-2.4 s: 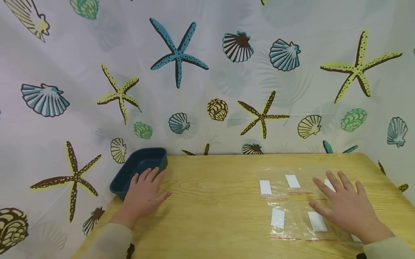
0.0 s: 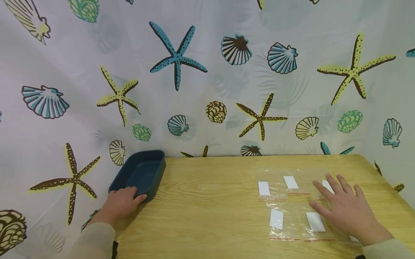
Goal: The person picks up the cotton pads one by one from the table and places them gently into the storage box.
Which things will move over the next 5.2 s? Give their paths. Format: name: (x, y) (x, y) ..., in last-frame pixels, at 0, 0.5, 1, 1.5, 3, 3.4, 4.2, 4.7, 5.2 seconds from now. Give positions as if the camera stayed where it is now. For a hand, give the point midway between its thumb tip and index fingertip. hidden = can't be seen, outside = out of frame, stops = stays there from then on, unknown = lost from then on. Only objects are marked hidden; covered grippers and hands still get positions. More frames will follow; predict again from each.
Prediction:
dark blue storage box: (138, 176) (144, 178) (159, 180) (173, 181) (222, 189) (233, 192) (238, 195) stops
left hand: (139, 190) (145, 193) (158, 198) (170, 200) (217, 212) (228, 216) (236, 212) (209, 181) (204, 180)

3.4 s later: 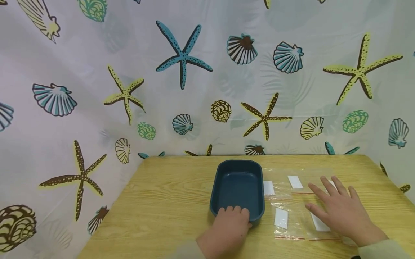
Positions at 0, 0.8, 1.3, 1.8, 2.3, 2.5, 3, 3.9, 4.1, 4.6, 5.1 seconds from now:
cotton pad in clear bag: (358, 232) (358, 232) (358, 232) (358, 232) (358, 232) (358, 232) (358, 232) (358, 232) (354, 225) (356, 224) (357, 216)
left hand: (233, 214) (240, 211) (213, 179) (208, 179) stops

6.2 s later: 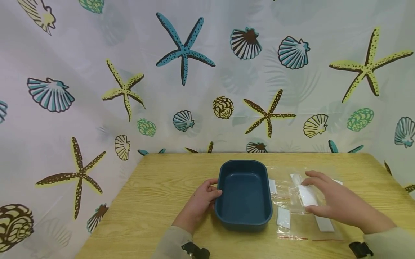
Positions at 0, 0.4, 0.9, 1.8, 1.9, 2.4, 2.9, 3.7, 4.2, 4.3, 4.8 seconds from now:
cotton pad in clear bag: (307, 196) (296, 192) (273, 186) (246, 201) (246, 206) stops
right hand: (282, 190) (274, 187) (255, 181) (230, 178) (230, 178) (238, 178) (258, 175) (303, 175) (314, 178) stops

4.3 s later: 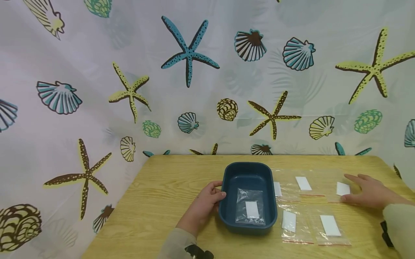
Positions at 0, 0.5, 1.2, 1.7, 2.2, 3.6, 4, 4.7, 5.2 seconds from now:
cotton pad in clear bag: (343, 189) (344, 188) (345, 189) (345, 189) (342, 183) (284, 182) (269, 182) (250, 207) (250, 207)
right hand: (319, 180) (318, 183) (320, 185) (321, 186) (316, 180) (267, 179) (253, 181) (241, 184) (246, 182)

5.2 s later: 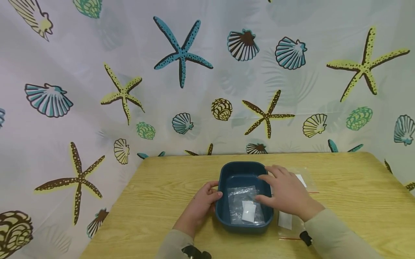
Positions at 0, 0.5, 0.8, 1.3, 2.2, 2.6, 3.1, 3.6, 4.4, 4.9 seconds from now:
right hand: (242, 182) (254, 176) (262, 173) (271, 173) (277, 175) (280, 174) (277, 175) (277, 177) stops

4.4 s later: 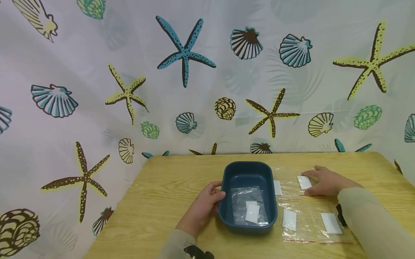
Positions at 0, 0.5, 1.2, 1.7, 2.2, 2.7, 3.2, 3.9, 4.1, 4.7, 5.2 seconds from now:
cotton pad in clear bag: (304, 182) (305, 181) (305, 182) (307, 179) (305, 177) (299, 178) (291, 179) (276, 179) (269, 180) (259, 184) (253, 186)
right hand: (282, 178) (282, 178) (282, 178) (283, 176) (281, 176) (275, 176) (269, 176) (256, 176) (250, 177) (241, 181) (236, 182)

